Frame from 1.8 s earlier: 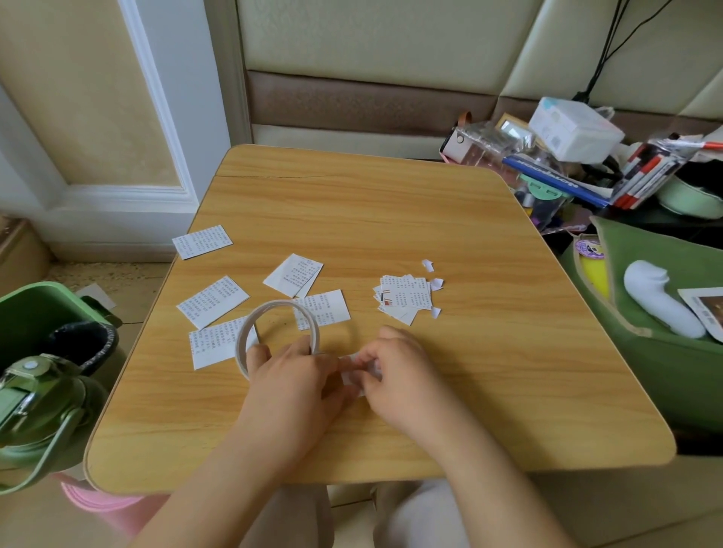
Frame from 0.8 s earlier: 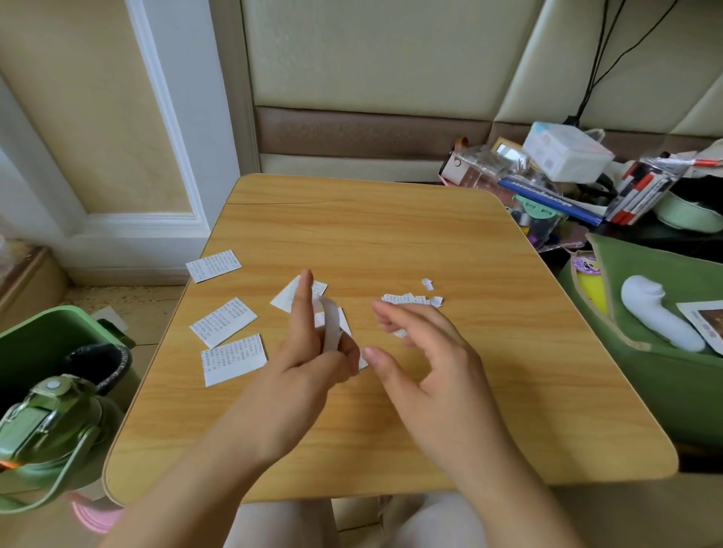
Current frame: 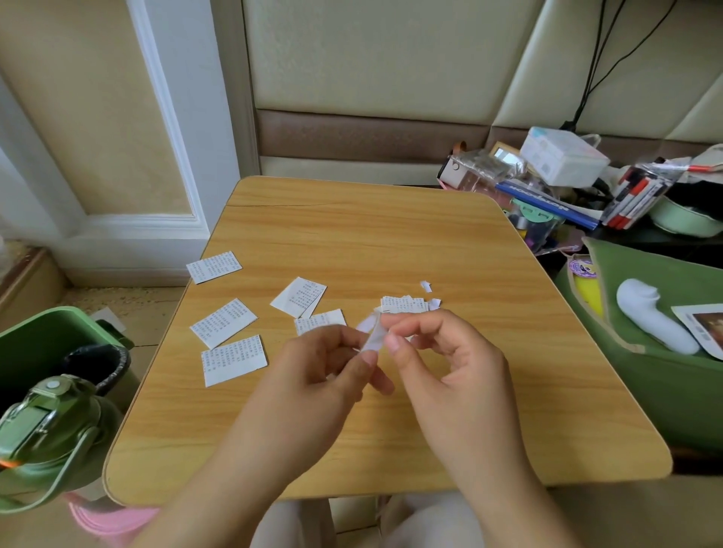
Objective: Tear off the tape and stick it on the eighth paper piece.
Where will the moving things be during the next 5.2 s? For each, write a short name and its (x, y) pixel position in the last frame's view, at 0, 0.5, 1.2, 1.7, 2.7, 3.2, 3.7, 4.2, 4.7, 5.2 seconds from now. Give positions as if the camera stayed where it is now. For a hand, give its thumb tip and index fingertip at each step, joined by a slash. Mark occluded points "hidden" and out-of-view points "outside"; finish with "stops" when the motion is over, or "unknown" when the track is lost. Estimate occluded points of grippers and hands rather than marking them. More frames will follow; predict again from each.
white tape roll: (371, 334) (360, 333) (334, 370) (341, 349) (352, 390) (347, 395) (333, 367) (329, 364) (328, 352) (324, 330)
small piece of tape: hidden hidden hidden (393, 359) (377, 334) (371, 335) (361, 315) (383, 334) (386, 332) (392, 330)
left hand: (375, 344)/(378, 336) (374, 336)/(380, 364) (386, 357)/(359, 390) (336, 319)/(348, 342) (363, 365)/(398, 341) (356, 373)/(392, 352) (333, 395)/(396, 340) (349, 420)/(411, 348) (355, 395)/(382, 350) (366, 407)/(419, 325)
right hand: (388, 339)/(389, 334) (380, 342)/(373, 300) (375, 354)/(370, 359) (393, 353)/(386, 357) (413, 360)/(371, 331) (419, 353)/(372, 321) (438, 357)/(409, 325) (393, 344)/(387, 323) (400, 334)/(386, 330) (401, 336)/(391, 342)

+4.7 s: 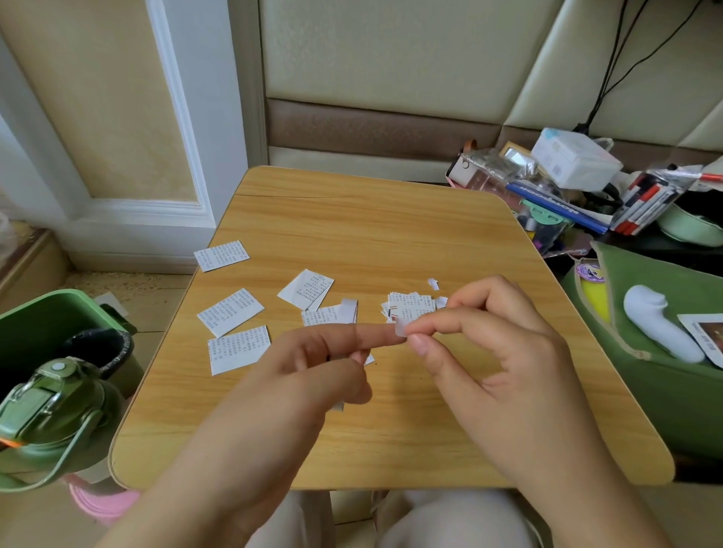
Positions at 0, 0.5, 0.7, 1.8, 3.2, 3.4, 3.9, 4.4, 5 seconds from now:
white tape roll: (345, 345) (341, 323) (335, 308) (341, 305) (362, 317) (364, 319) (366, 322) (351, 312) (369, 320)
small piece of tape: (402, 328) (410, 326) (414, 323) (423, 326) (421, 331) stops
left hand: (374, 390)/(396, 346) (381, 402)/(439, 322) (389, 417)/(443, 319) (393, 426)/(441, 308) (408, 382)/(446, 313) (401, 379)/(442, 318) (412, 381)/(447, 320) (417, 379)/(454, 315) (400, 378)/(449, 325)
right hand: (417, 330)/(402, 325) (419, 332)/(407, 338) (412, 336)/(410, 342) (421, 343)/(411, 345) (423, 348)/(413, 355) (422, 349)/(413, 354) (421, 350)/(409, 348) (418, 351)/(405, 355) (422, 354)/(407, 338)

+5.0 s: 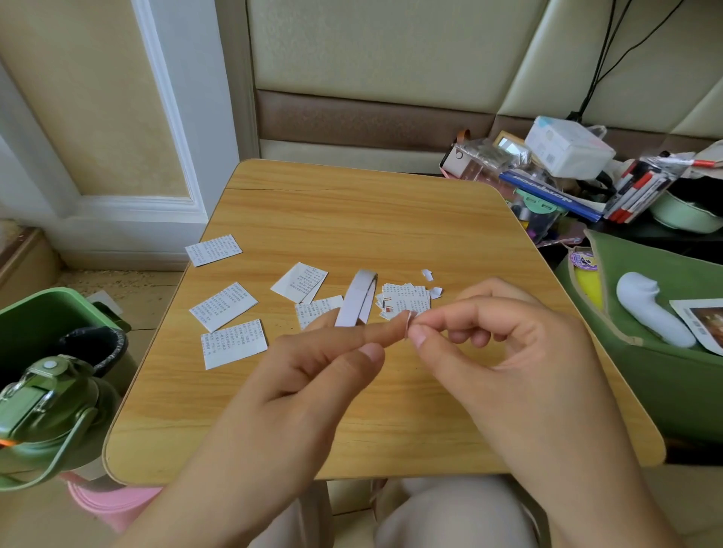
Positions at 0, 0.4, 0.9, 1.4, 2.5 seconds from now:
white tape roll: (357, 307) (354, 307) (364, 315) (361, 314) (368, 352)
left hand: (388, 364)/(438, 311) (401, 374)/(438, 302) (379, 363)/(433, 329) (389, 370)/(444, 304) (375, 361)/(432, 330)
right hand: (411, 341)/(397, 326) (412, 344)/(403, 350) (417, 345)/(400, 326) (410, 344)/(406, 348) (423, 333)/(413, 337)

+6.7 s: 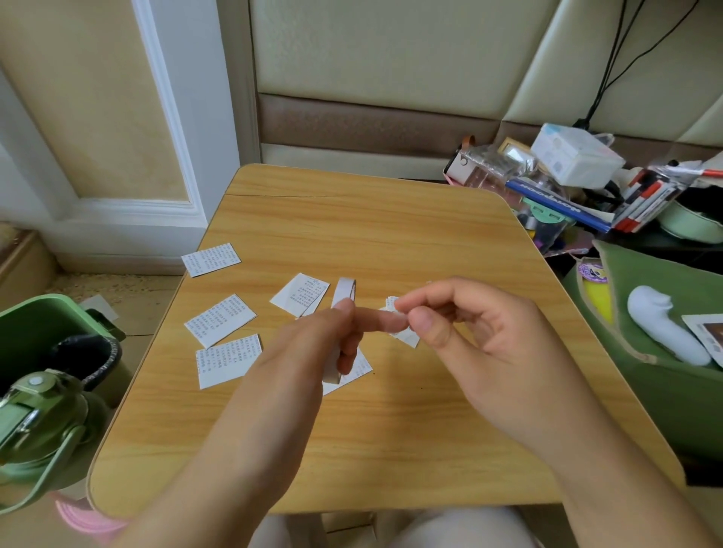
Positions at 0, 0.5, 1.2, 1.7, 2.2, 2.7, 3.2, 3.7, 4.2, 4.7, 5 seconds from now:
white tape roll: hidden (332, 305) (279, 315) (271, 335) (270, 336) (290, 345) (316, 360) (317, 359) (317, 358) (330, 356) (330, 357)
printed paper piece: hidden (408, 312) (408, 312) (403, 309) (405, 311) (412, 376) (397, 394) stops
right hand: (408, 310)/(391, 311) (401, 345)/(396, 346) (426, 357)/(383, 337) (388, 317)/(401, 251) (414, 309)/(414, 249) (423, 379)/(449, 328) (420, 387)/(453, 333) (412, 394)/(392, 397) (426, 401)/(400, 396) stops

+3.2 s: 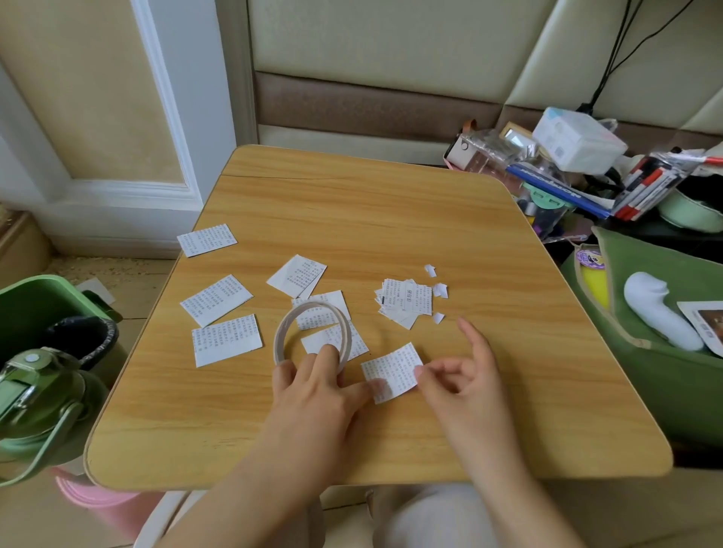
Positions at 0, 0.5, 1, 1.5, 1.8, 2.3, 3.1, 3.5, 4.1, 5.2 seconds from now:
white tape roll: (313, 340) (314, 338) (313, 338) (326, 336) (327, 337) (324, 336) (315, 334) (298, 341) (308, 338) (316, 333)
left hand: (354, 422)/(380, 392) (369, 398)/(378, 384) (371, 401)/(379, 387) (378, 396)/(381, 373) (377, 396)/(380, 375) (377, 392)/(382, 374) (368, 395)/(380, 369) (359, 394)/(362, 373) stops
right hand: (415, 368)/(450, 314) (407, 374)/(388, 377) (422, 381)/(396, 376) (418, 380)/(394, 374) (419, 381)/(394, 375) (432, 376)/(413, 350) (428, 384)/(387, 373) (424, 381)/(388, 367) (420, 314)/(417, 293) (417, 290)/(418, 297)

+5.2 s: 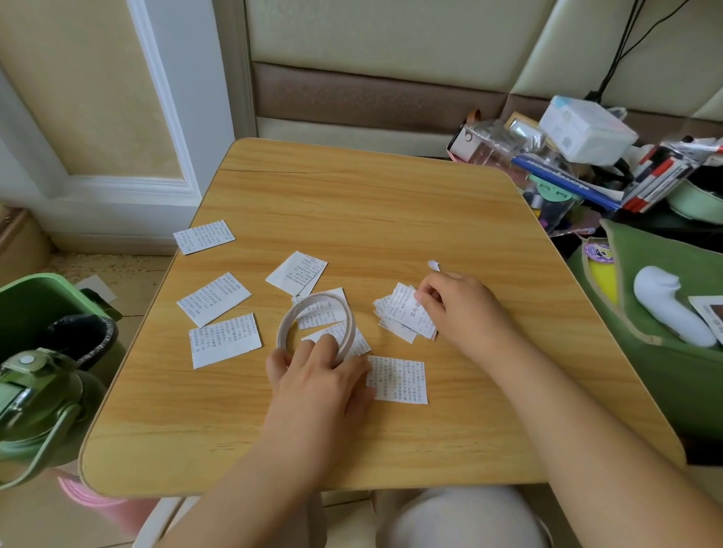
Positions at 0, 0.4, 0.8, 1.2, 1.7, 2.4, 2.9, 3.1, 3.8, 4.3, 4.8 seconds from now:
white tape roll: (316, 332) (317, 333) (316, 333) (315, 335) (313, 336) (310, 336) (309, 336) (309, 337) (302, 337) (301, 337) (374, 321)
paper piece with bold title: (411, 310) (417, 300) (427, 290) (410, 366) (398, 377) (392, 381) (394, 383) (393, 382) (394, 378) (402, 385) (437, 373)
left hand: (364, 394)/(362, 377) (365, 394)/(361, 377) (365, 391)/(362, 376) (367, 395)/(361, 378) (370, 396)/(366, 374) (363, 402)/(358, 380) (363, 400)/(361, 381) (363, 401)/(360, 379) (380, 381)/(352, 363) (381, 377)/(357, 350) (424, 339)/(412, 357)
right hand: (420, 287)/(421, 294) (430, 281)/(427, 286) (433, 273)/(434, 282) (394, 340)/(402, 356) (375, 356)/(389, 366) (370, 356)/(392, 354) (370, 369)/(387, 368) (371, 368)/(388, 370) (372, 370)/(386, 357) (397, 371)/(413, 377) (433, 358)/(450, 351)

